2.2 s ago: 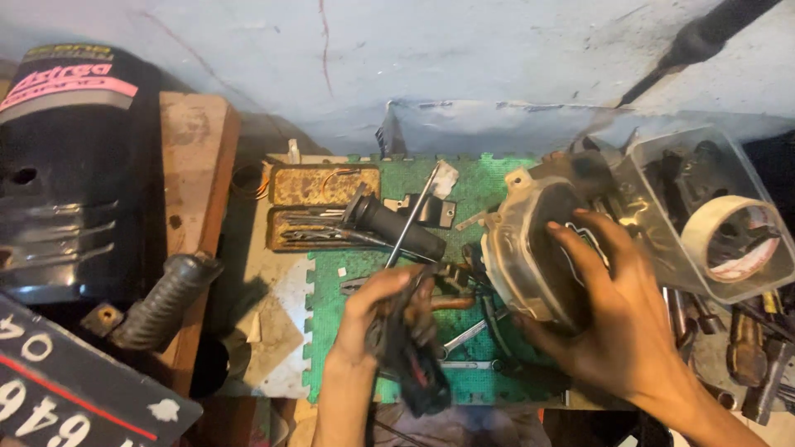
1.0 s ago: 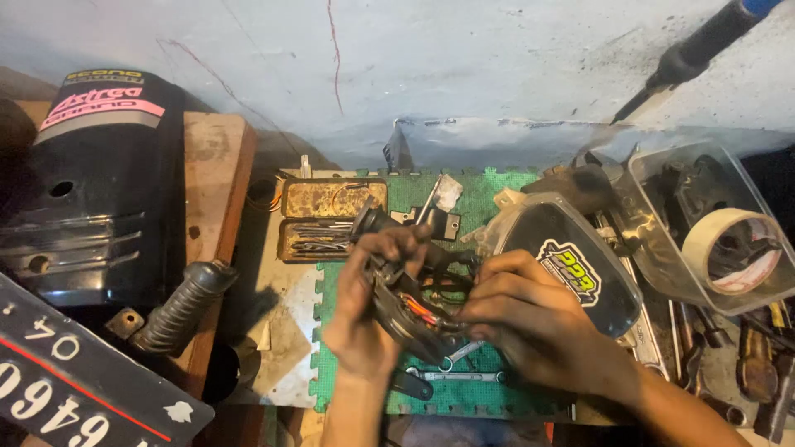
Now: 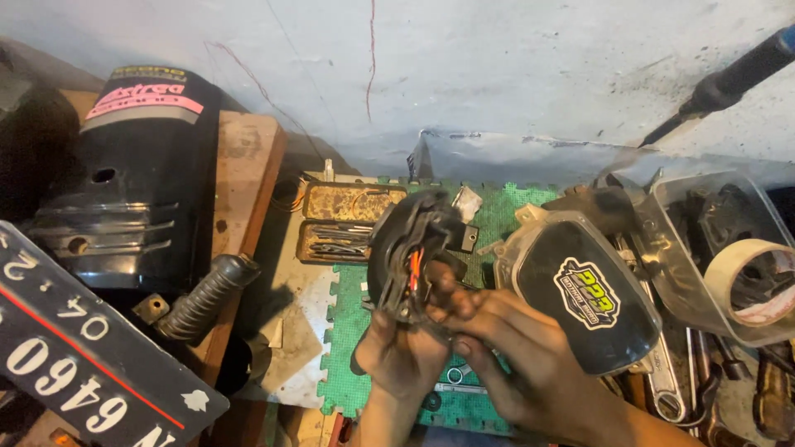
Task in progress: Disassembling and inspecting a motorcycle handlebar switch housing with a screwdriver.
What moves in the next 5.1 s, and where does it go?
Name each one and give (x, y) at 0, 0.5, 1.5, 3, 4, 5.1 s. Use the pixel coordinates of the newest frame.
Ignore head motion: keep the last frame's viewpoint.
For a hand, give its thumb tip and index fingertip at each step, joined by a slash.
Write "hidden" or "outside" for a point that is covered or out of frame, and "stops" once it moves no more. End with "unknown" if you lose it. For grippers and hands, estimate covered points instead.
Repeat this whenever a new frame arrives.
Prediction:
black handlebar switch housing with wires: (407, 258) (439, 236) (379, 220) (297, 243) (313, 236) (290, 247)
speedometer unit with 223 sticker: (580, 291) (580, 291) (580, 291) (569, 279) (669, 281) (556, 245)
left hand: (370, 312)/(427, 265) (415, 287)/(458, 249) (407, 285)/(405, 216) (353, 262)/(300, 223) (371, 262)/(319, 229) (357, 286)/(310, 248)
right hand: (457, 347)/(452, 322) (513, 327)/(500, 306) (519, 323)/(509, 300) (538, 283)/(555, 231) (619, 354)/(716, 292) (530, 314)/(578, 241)

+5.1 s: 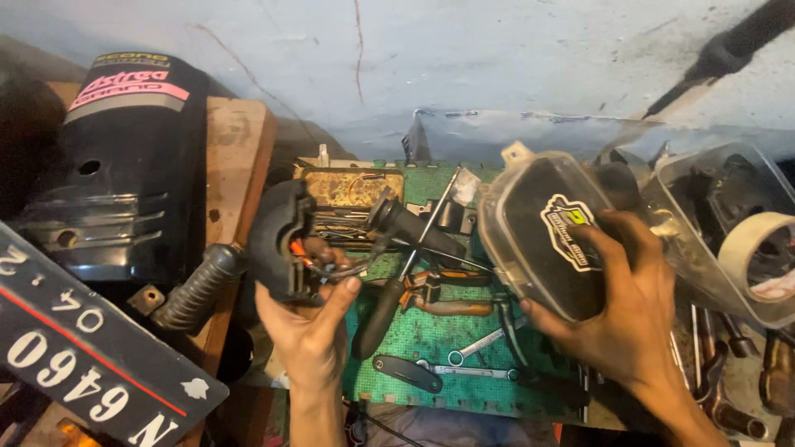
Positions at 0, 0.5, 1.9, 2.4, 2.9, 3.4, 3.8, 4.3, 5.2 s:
black handlebar switch housing with wires: (283, 242) (284, 256) (359, 274) (402, 314) (421, 272) (402, 223) (401, 220) (409, 230) (396, 264)
speedometer unit with 223 sticker: (555, 233) (562, 243) (580, 243) stops
left hand: (353, 279)/(304, 242) (355, 296)/(321, 263) (406, 336)/(385, 267) (428, 363)/(389, 272) (471, 332)/(412, 232) (464, 282)/(421, 232) (456, 264)/(365, 206) (464, 283)/(385, 210) (434, 275)/(361, 251)
right hand: (530, 304)/(577, 229) (549, 316)/(583, 238) (450, 346)/(449, 322) (448, 369)/(448, 348) (491, 330)/(479, 317) (503, 294)/(494, 250) (502, 281)/(488, 257) (500, 271)/(479, 265) (490, 299)/(446, 272)

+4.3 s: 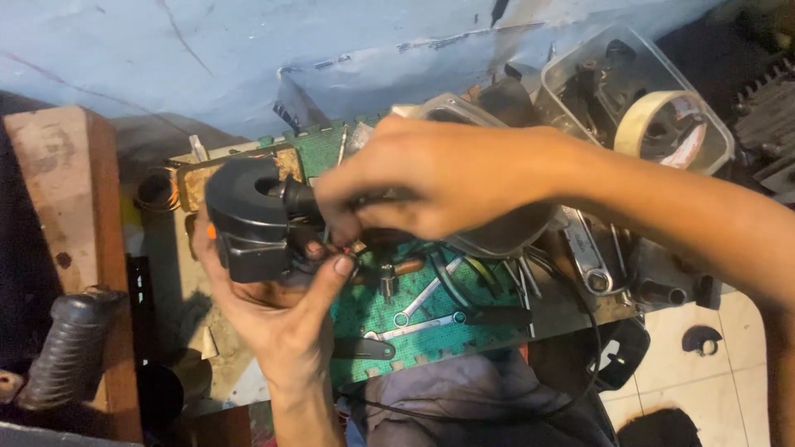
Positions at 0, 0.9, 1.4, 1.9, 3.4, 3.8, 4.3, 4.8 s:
black handlebar switch housing with wires: (252, 221) (255, 264) (201, 272) (233, 267) (260, 273) (284, 291) (262, 289) (278, 311)
left hand: (343, 260)/(224, 203) (324, 256)/(206, 262) (316, 272)/(160, 268) (314, 277)/(208, 245) (334, 312)/(296, 269) (353, 335)/(245, 254) (339, 311)/(234, 256) (348, 300)/(230, 300)
right hand: (374, 236)/(349, 236) (368, 272)/(314, 256) (327, 248)/(311, 237) (386, 290)/(369, 284) (368, 360)/(351, 317) (363, 312)/(344, 301) (365, 255)/(357, 248) (427, 415)/(419, 389)

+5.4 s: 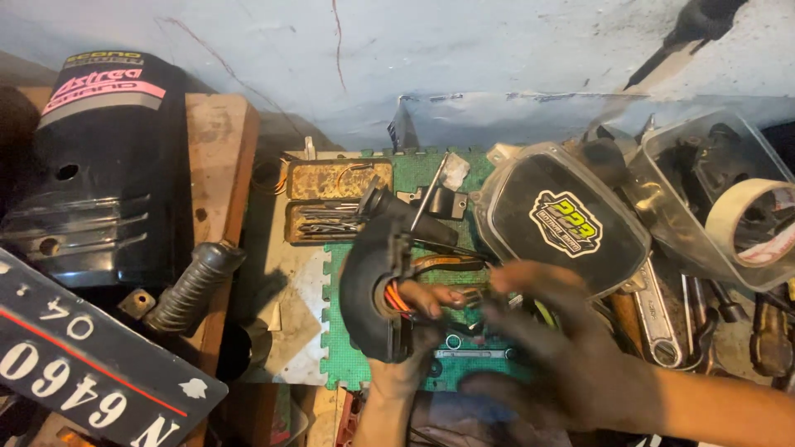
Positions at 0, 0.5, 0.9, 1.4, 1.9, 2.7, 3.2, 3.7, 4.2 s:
black handlebar switch housing with wires: (376, 286) (405, 248) (410, 281) (429, 288) (432, 296) (429, 304) (429, 293) (424, 293) (451, 312)
left hand: (435, 325)/(406, 288) (384, 270)/(407, 277) (401, 268)/(378, 246) (437, 281)/(440, 271) (403, 280)/(412, 275) (457, 323)/(471, 309) (443, 302)/(436, 268) (439, 294)/(425, 279) (458, 275)/(463, 267)
right hand: (477, 387)/(484, 318) (438, 321)/(437, 301) (448, 286)/(447, 280) (458, 291)/(449, 264) (467, 268)/(473, 267) (473, 311)/(482, 286) (489, 301)/(456, 267) (482, 271)/(471, 232) (476, 249)/(471, 224)

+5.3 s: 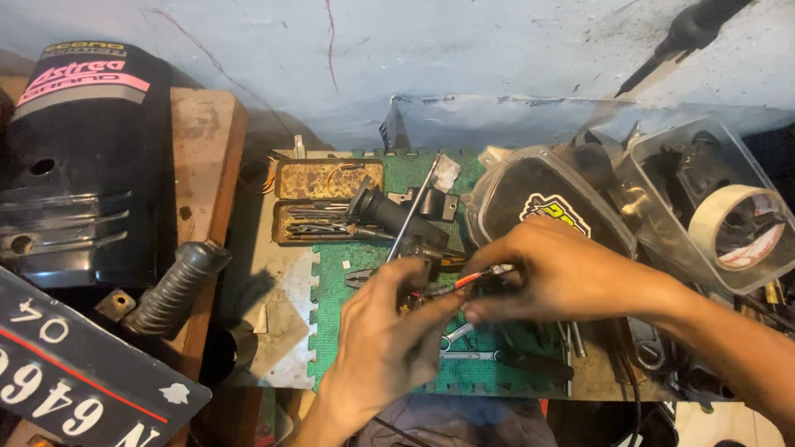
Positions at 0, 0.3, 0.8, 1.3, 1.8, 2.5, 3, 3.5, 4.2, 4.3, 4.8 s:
black handlebar switch housing with wires: (422, 292) (419, 298) (442, 323) (443, 334) (434, 321) (423, 313) (427, 326) (466, 342) (444, 308) (438, 313) (445, 300)
left hand: (444, 325)/(457, 297) (440, 314)/(426, 303) (441, 312)/(436, 270) (446, 295)/(447, 287) (444, 327)/(439, 314) (433, 310)/(441, 275) (447, 318)/(463, 278) (468, 316)/(469, 294) (458, 319)/(469, 308) (456, 345)/(487, 330) (452, 335)/(502, 327)
right hand: (465, 317)/(459, 286) (475, 302)/(474, 277) (471, 269)/(479, 249) (479, 293)/(467, 258) (470, 274)/(466, 260) (474, 318)/(485, 296) (502, 296)/(490, 274) (481, 263)/(508, 260) (489, 291)/(465, 275) (487, 301)/(457, 277) (510, 350)/(492, 315)

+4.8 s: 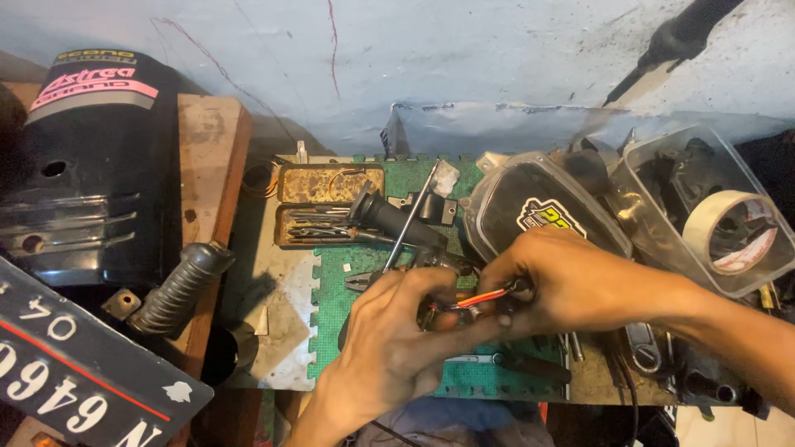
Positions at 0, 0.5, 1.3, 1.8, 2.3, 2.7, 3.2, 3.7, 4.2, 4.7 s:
black handlebar switch housing with wires: (441, 298) (445, 317) (449, 280) (453, 327) (448, 313) (437, 331) (414, 309) (419, 327) (378, 314) (374, 337)
left hand: (448, 332)/(495, 323) (468, 320)/(461, 302) (479, 314)/(480, 302) (489, 337)/(490, 307) (484, 321)/(467, 277) (446, 287)/(464, 280) (409, 255)/(421, 263) (397, 271)/(420, 252) (351, 251)/(371, 242) (344, 287)/(372, 273)
right hand: (504, 346)/(488, 313) (500, 348)/(482, 295) (489, 301)/(472, 297) (476, 283)/(486, 270) (475, 236)/(464, 229) (497, 351)/(446, 310) outside/(479, 406) (504, 409)/(478, 368) (503, 402)/(489, 366) (552, 342)/(529, 322)

